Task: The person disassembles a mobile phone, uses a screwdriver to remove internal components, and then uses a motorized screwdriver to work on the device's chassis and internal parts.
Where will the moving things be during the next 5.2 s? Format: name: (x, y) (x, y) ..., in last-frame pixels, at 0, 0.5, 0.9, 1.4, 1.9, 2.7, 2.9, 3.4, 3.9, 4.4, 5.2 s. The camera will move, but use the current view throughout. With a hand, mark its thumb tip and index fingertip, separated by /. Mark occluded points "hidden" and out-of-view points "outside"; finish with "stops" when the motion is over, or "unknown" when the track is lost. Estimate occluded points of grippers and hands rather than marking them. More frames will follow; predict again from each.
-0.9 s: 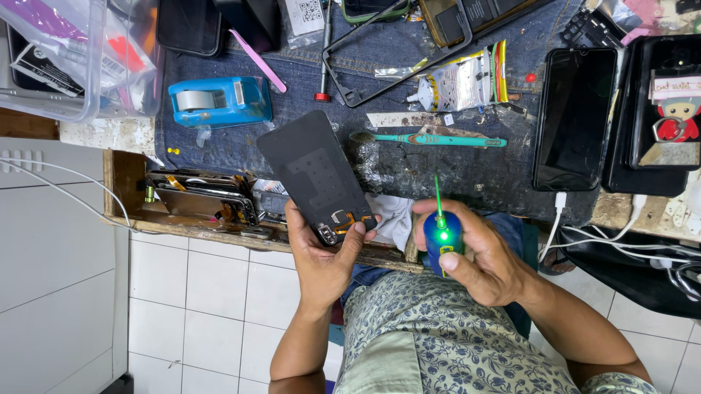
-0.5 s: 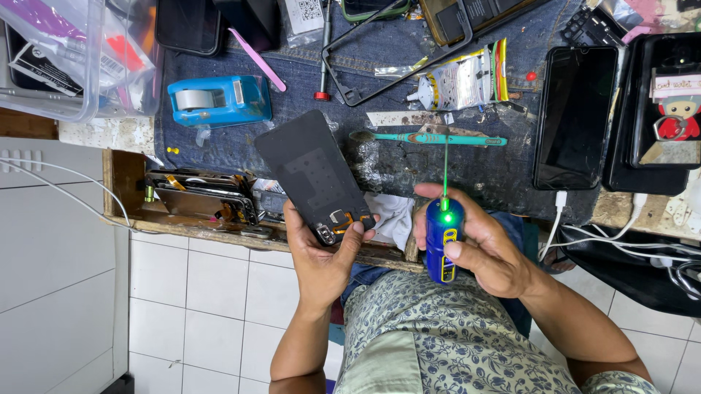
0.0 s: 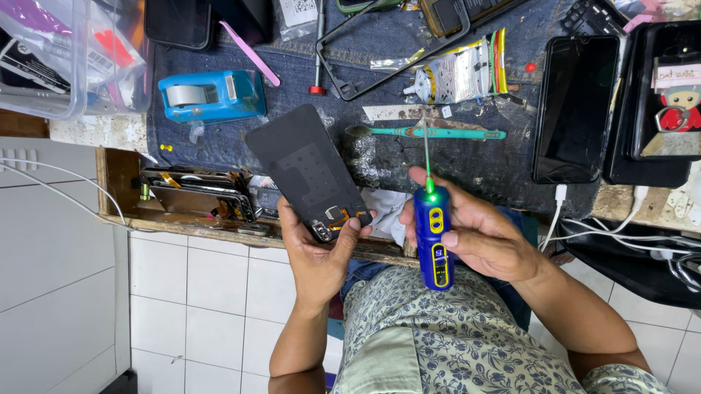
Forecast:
blue motorized screwdriver tool: (435, 236) (433, 225) (434, 223) (432, 237) (434, 233) (436, 233) (438, 232) (438, 236) (437, 237) (438, 236) (449, 239)
right hand: (447, 237)/(414, 173) (447, 217)/(417, 165) (446, 248)/(420, 159) (428, 257)/(429, 198) (427, 260)/(435, 187) (432, 267)/(429, 181) (432, 265)/(430, 181) (434, 267)/(430, 183) (433, 268)/(430, 184) (434, 269)/(432, 185) (450, 253)/(422, 210)

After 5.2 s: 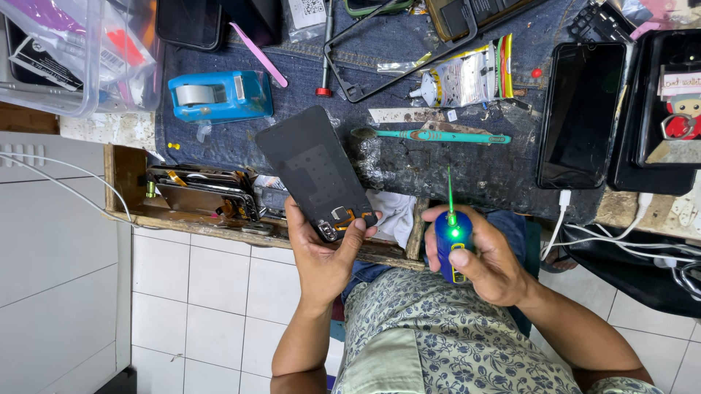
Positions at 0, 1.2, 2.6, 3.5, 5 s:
blue motorized screwdriver tool: (455, 244) (450, 250) (442, 258) (441, 257) (438, 263)
right hand: (455, 257)/(428, 214) (451, 259)/(427, 229) (449, 290)/(418, 213) (446, 289)/(418, 212) (430, 291)/(424, 217)

